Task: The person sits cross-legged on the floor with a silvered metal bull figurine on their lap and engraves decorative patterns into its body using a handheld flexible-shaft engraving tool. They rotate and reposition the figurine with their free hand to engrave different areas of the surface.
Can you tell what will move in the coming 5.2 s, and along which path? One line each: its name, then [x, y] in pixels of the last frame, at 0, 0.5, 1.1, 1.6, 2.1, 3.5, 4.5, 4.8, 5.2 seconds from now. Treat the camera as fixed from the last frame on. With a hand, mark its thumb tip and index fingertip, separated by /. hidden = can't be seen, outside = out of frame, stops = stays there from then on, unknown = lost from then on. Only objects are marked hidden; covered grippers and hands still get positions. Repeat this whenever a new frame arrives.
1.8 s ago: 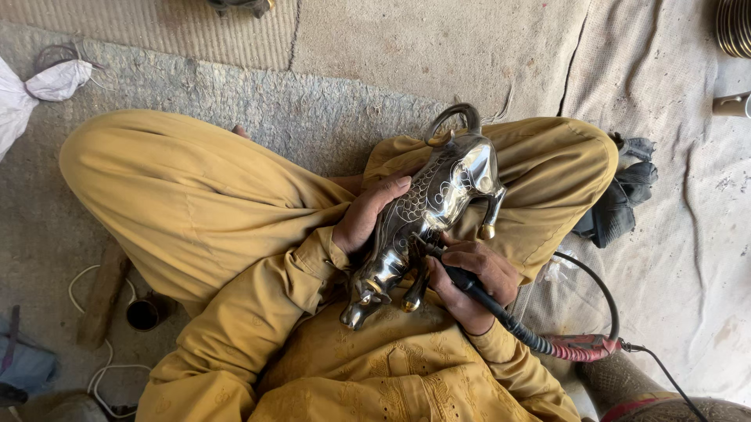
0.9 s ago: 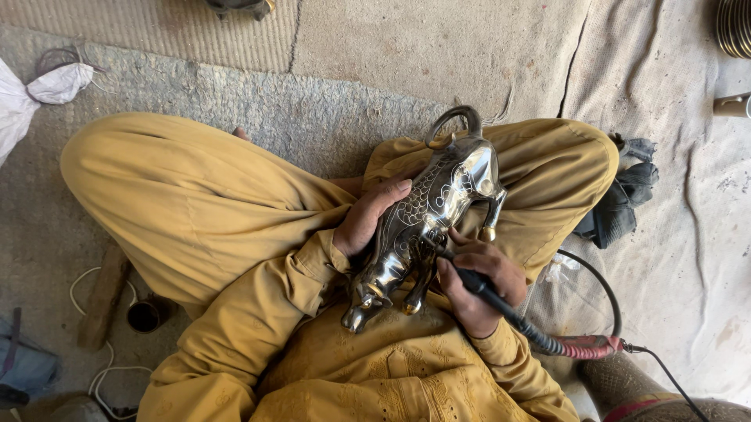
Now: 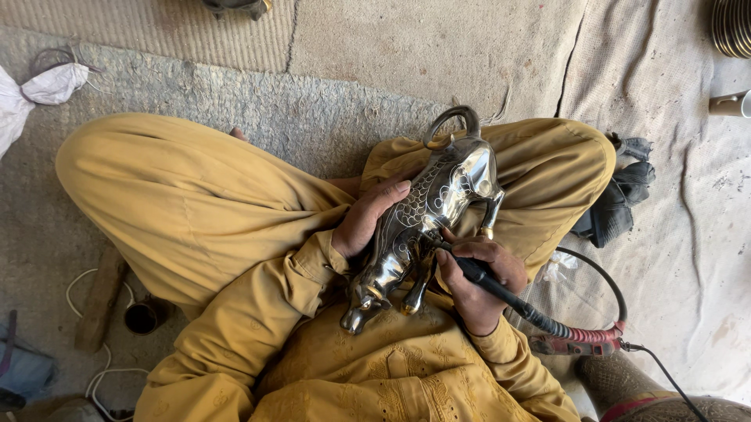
black flexible-shaft engraving tool: [479, 274] [474, 282] [473, 282] [466, 292] [469, 287] [462, 292] [457, 295] stops
left hand: [404, 183]/[432, 168] [404, 184]/[432, 167] [406, 184]/[433, 167] [411, 186]/[427, 161] [416, 194]/[428, 194] [416, 193]/[428, 193] stops
right hand: [441, 250]/[456, 251] [435, 256]/[453, 257] [433, 255]/[448, 256] [426, 263]/[443, 264] [430, 257]/[447, 260] [419, 268]/[438, 266] [416, 273]/[431, 270] [420, 273]/[434, 273] [421, 274]/[436, 277]

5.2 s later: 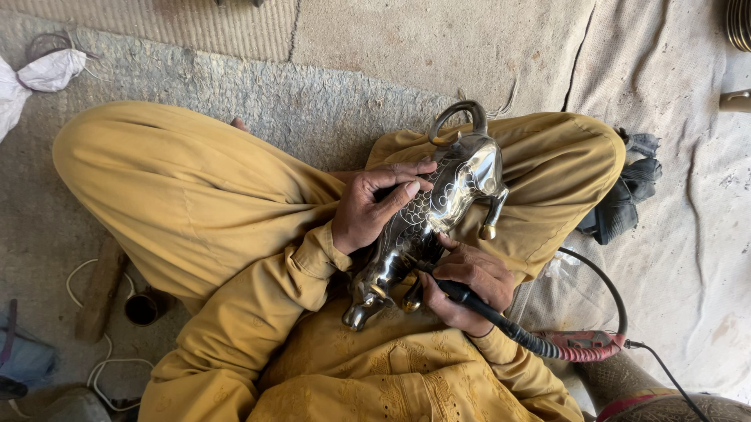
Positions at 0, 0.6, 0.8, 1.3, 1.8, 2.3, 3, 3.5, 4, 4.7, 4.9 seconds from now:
left hand: [413, 188]/[427, 189] [426, 210]/[442, 205] [427, 210]/[441, 206] [423, 206]/[438, 205] stops
right hand: [424, 270]/[438, 273] [417, 280]/[431, 276] [415, 276]/[429, 272] [417, 276]/[432, 274] [423, 275]/[437, 275] [422, 273]/[438, 275] [425, 273]/[441, 273] [431, 272]/[445, 272] [430, 269]/[445, 269] [429, 265]/[447, 263] [428, 262]/[446, 260]

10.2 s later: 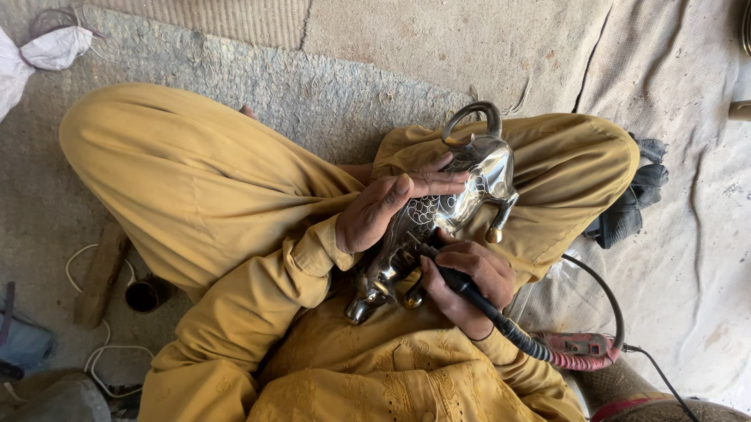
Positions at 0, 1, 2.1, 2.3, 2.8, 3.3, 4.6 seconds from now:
left hand: [404, 182]/[459, 192] [404, 184]/[460, 187] [406, 184]/[463, 188] [406, 183]/[462, 187] [405, 184]/[460, 187] [403, 184]/[460, 187] [403, 202]/[467, 180]

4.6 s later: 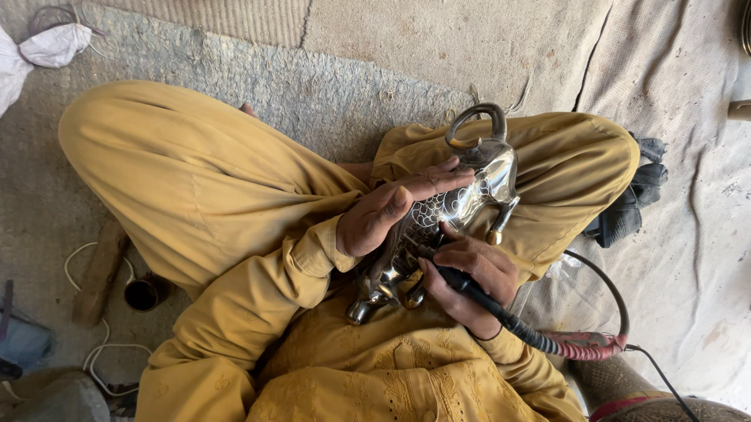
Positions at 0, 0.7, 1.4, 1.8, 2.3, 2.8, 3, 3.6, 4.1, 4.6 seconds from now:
black flexible-shaft engraving tool: [464, 284] [464, 272] [464, 271] [464, 270] [469, 281] [448, 295] [439, 290] stops
left hand: [404, 201]/[467, 179] [397, 200]/[464, 162] unknown
right hand: [424, 263]/[440, 261] [425, 249]/[442, 248] [424, 247]/[443, 246] [423, 250]/[441, 247] [429, 258]/[447, 256] [409, 274]/[423, 271] [403, 273]/[414, 267] [402, 272]/[412, 266] [406, 267]/[417, 265] [408, 273]/[420, 268]

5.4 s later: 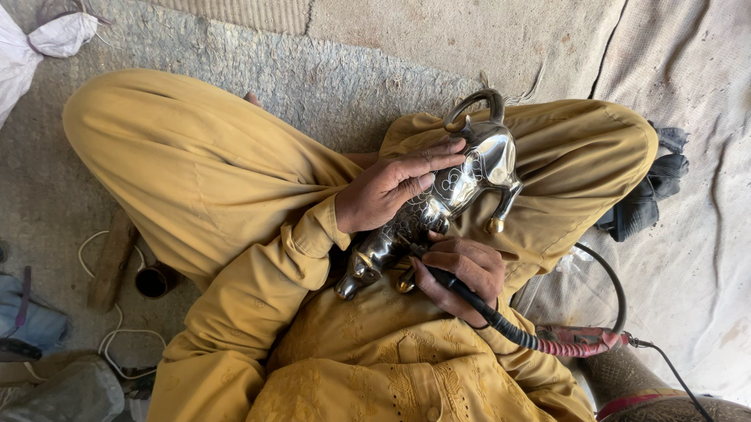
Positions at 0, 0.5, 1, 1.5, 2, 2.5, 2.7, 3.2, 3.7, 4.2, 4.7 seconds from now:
silver metal bull figurine: [435, 190] [435, 189] [435, 189] [435, 188] [433, 189] [432, 191] [436, 192] [437, 211] [434, 208] [442, 204] [449, 211]
black flexible-shaft engraving tool: [451, 281] [452, 287] [456, 288] [459, 289] [461, 286] [463, 285] [476, 285] [533, 249] [527, 246] [528, 244] [538, 236]
left hand: [437, 181]/[465, 160] [437, 180]/[466, 159] [436, 180]/[464, 158] [435, 178]/[463, 158] [432, 177]/[460, 157] [430, 167]/[445, 175] [438, 179]/[448, 174] [466, 209]/[448, 151] [501, 137]/[512, 123] [506, 99]/[521, 101] [509, 97]/[522, 104]
right hand: [414, 261]/[427, 260] [416, 268]/[429, 264] [420, 269]/[433, 268] [421, 265]/[437, 265] [426, 262]/[439, 262] [424, 265]/[440, 261] [436, 262]/[453, 262] [503, 218]/[521, 222] [496, 218]/[511, 224] [500, 212]/[521, 217] [508, 201]/[528, 207]

